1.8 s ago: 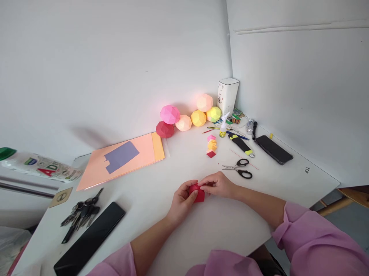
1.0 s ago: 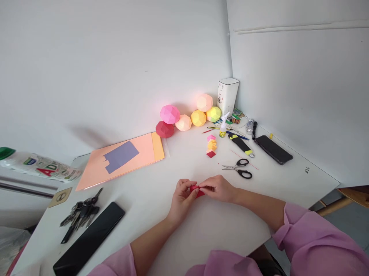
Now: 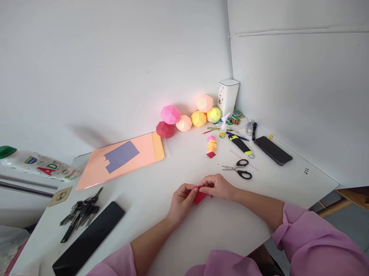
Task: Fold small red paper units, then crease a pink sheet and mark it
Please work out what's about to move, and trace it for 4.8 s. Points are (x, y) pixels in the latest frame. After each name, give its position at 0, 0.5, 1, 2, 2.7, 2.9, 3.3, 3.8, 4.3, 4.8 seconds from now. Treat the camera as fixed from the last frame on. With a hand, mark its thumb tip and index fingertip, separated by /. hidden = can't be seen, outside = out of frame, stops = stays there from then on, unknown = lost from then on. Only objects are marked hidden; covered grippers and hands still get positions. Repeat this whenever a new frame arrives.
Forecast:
small red folded paper: (199, 195) (199, 195) (200, 197) (202, 194) (197, 187) stops
left hand: (197, 188)/(198, 190) (197, 189)/(198, 190) (198, 189)/(197, 193) (197, 189)/(197, 195) (196, 187)/(196, 186) (196, 186)/(192, 179) (197, 188)/(194, 178) (198, 190)/(196, 180) (198, 190)/(197, 183) (199, 191)/(197, 185)
right hand: (200, 190)/(200, 190) (200, 189)/(201, 189) (201, 192)/(203, 193) (200, 188)/(203, 190) (201, 184)/(200, 185) (202, 183)/(198, 178) (202, 187)/(198, 182) (202, 188)/(197, 181) (201, 186)/(198, 182) (201, 188)/(199, 187)

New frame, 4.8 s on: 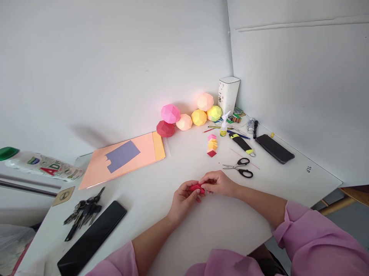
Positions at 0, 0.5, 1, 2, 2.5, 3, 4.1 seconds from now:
left hand: (199, 190)/(198, 184) (199, 188)/(196, 184) (197, 188)/(200, 190) (199, 190)/(203, 190) (199, 190)/(200, 192) (199, 190)/(199, 194) (193, 186)/(195, 203)
right hand: (202, 187)/(200, 186) (201, 190)/(196, 187) (201, 188)/(199, 189) (201, 188)/(201, 188) (200, 191)/(203, 191) (201, 192)/(202, 194) (206, 183)/(206, 187)

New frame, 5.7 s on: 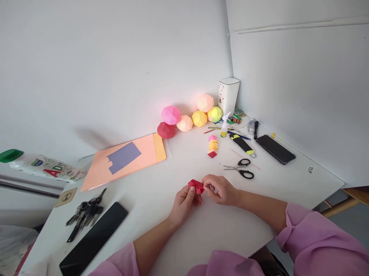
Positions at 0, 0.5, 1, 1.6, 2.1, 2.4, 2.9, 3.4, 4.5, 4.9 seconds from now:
small red folded paper: (196, 186) (197, 187) (197, 192) (199, 192) (196, 189) (199, 190) (200, 189) (200, 190) (203, 190) (202, 187)
left hand: (195, 186)/(199, 196) (197, 187)/(201, 197) (196, 187)/(198, 194) (195, 185)/(196, 193) (199, 187)/(199, 194) (199, 187)/(201, 192) (200, 190)/(203, 191) (201, 193)/(200, 190) (203, 193)/(198, 201) (202, 189)/(198, 198)
right hand: (208, 189)/(207, 190) (203, 191)/(205, 192) (202, 195)/(200, 194) (209, 193)/(201, 195) (202, 194)/(201, 200) (202, 194)/(201, 199) (202, 191)/(204, 192) (201, 192)/(203, 192) (207, 196)/(211, 194) (206, 192)/(207, 191)

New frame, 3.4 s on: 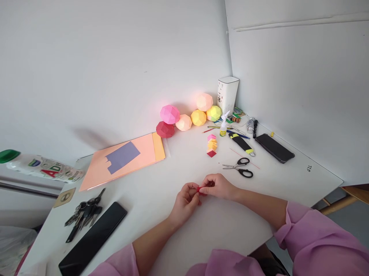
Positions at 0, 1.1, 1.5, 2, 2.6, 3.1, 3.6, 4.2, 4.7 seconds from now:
small red folded paper: (199, 189) (203, 189) (202, 186) (199, 182) (198, 181) (198, 184) (198, 183) (199, 184) (200, 186)
left hand: (201, 192)/(199, 189) (203, 192)/(198, 200) (201, 188)/(197, 197) (195, 182)/(197, 193) (195, 182)/(200, 184) (197, 185)/(202, 182) (200, 189)/(204, 182) (199, 189)/(200, 177) (200, 191)/(204, 181)
right hand: (200, 191)/(202, 191) (207, 195)/(210, 193) (205, 191)/(206, 190) (202, 186)/(206, 187) (202, 184)/(205, 183) (203, 187)/(200, 191) (201, 188)/(203, 189) (201, 191)/(203, 189) (205, 193)/(206, 192)

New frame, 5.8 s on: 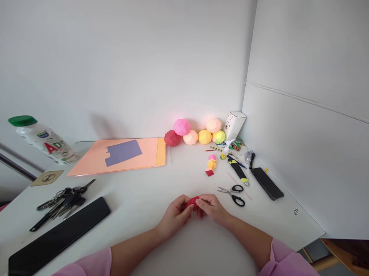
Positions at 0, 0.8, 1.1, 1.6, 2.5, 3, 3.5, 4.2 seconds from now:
left hand: (195, 203)/(192, 209) (192, 198)/(188, 206) (193, 199)/(187, 207) (193, 200)/(192, 209) (194, 204)/(189, 213) (194, 207)/(186, 213) (195, 207)/(187, 214) (188, 197)/(182, 212)
right hand: (196, 200)/(197, 210) (194, 208)/(200, 216) (197, 210)/(195, 207) (194, 206)/(193, 206) (195, 206)/(195, 206) (198, 208)/(201, 207) (196, 205)/(199, 207) (199, 201)/(193, 199)

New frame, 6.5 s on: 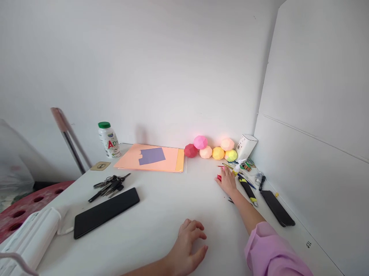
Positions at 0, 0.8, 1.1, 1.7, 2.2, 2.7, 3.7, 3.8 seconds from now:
left hand: (204, 249)/(207, 245) (183, 164)/(174, 158) (181, 169)/(179, 162) (168, 163)/(166, 165) (165, 166)/(168, 164) (179, 167)/(174, 163) (168, 167)/(168, 160) (167, 168)/(168, 160)
right hand: (217, 178)/(221, 168) (187, 163)/(183, 162) (191, 160)/(188, 158) (186, 163)/(184, 160) (180, 162)/(181, 163) (180, 163)/(181, 167) (186, 164)/(184, 168) (186, 165)/(184, 168)

